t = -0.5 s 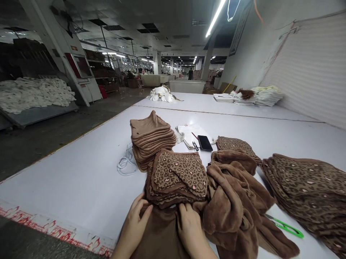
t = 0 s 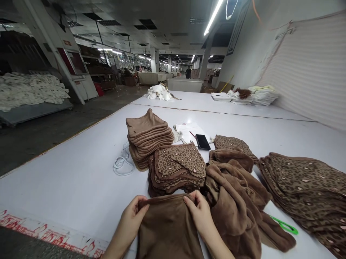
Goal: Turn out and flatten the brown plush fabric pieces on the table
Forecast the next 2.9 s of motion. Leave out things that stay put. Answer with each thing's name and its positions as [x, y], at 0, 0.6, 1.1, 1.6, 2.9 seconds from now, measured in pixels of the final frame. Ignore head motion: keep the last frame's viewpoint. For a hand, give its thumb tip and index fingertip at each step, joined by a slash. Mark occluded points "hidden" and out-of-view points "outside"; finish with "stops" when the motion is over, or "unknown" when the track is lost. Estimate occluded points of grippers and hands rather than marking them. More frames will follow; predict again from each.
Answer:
brown plush fabric piece: [168, 229] [169, 236] [172, 228] [177, 215] [177, 215]
brown plush fabric piece: [230, 205] [230, 205] [230, 205] [237, 233] [189, 241]
left hand: [149, 202]/[148, 204] [149, 197]/[149, 192] [161, 242]/[165, 216] [195, 207]/[213, 216] [154, 207]/[158, 199]
right hand: [186, 196]/[189, 202] [190, 198]/[188, 188] [190, 254]/[186, 237] [259, 221]/[247, 220] [219, 212]/[217, 210]

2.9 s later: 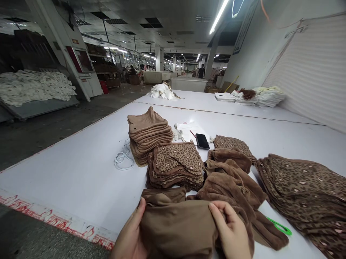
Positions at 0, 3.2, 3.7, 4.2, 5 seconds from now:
brown plush fabric piece: [178, 230] [160, 229] [158, 225] [164, 220] [166, 222]
left hand: [149, 199]/[153, 192] [136, 217]/[139, 219] [150, 217]/[152, 215] [155, 211]/[158, 215] [159, 224]/[160, 221]

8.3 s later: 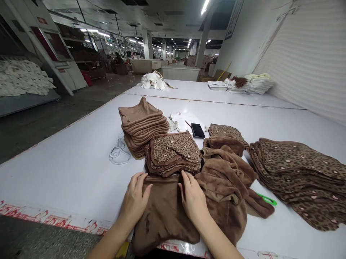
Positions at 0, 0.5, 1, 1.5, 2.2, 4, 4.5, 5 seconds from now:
brown plush fabric piece: [164, 214] [174, 209] [167, 198] stops
brown plush fabric piece: [221, 196] [221, 196] [218, 192] [222, 181] [197, 200] [189, 208] [185, 213] [183, 205]
left hand: [148, 183]/[149, 175] [167, 225]/[172, 200] [191, 189]/[194, 181] [202, 176]/[190, 160] [181, 193]/[177, 187] unknown
right hand: [184, 185]/[183, 173] [185, 210]/[180, 193] [208, 178]/[203, 175] [240, 162]/[236, 163] [227, 175]/[221, 174] [195, 205]/[192, 221] [209, 195]/[201, 188] [216, 178]/[219, 189]

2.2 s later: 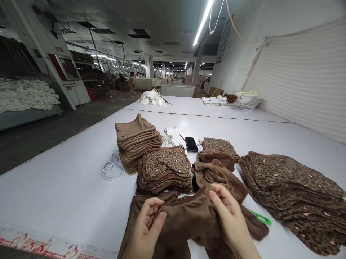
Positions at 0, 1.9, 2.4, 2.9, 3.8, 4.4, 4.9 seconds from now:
brown plush fabric piece: [187, 219] [178, 230] [174, 236] [172, 226] [153, 229] [153, 227] [153, 223]
right hand: [209, 190]/[205, 190] [178, 224]/[176, 243] [193, 213]/[186, 205] [200, 194]/[203, 206] [178, 209]/[176, 219] [170, 221]/[163, 219] [169, 222]/[169, 228]

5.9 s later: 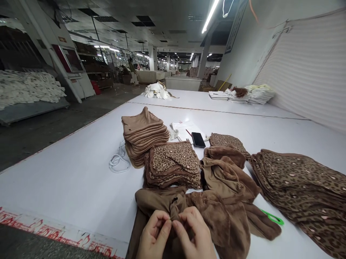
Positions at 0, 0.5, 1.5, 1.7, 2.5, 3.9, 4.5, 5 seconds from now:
brown plush fabric piece: [167, 216] [167, 227] [162, 228] [161, 228] [167, 221] [174, 220] [170, 220] [170, 220]
brown plush fabric piece: [224, 219] [224, 219] [224, 219] [224, 219] [224, 219] [227, 216] [244, 226] outside
left hand: [168, 217]/[168, 219] [160, 205]/[165, 189] unknown
right hand: [179, 219]/[177, 223] [183, 199]/[190, 211] unknown

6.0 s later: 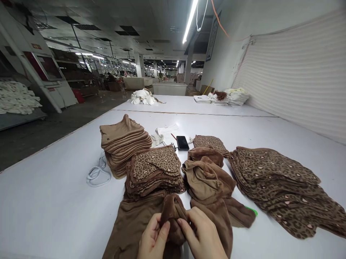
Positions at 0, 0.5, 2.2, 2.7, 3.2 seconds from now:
brown plush fabric piece: [174, 223] [176, 226] [142, 232] [142, 224] [122, 241]
left hand: [168, 220]/[170, 220] [159, 229]/[165, 224] [118, 208]/[120, 207] [116, 209]/[126, 202] [91, 227]/[97, 220]
right hand: [181, 221]/[184, 228] [187, 219]/[173, 209] [178, 179]/[174, 177] unknown

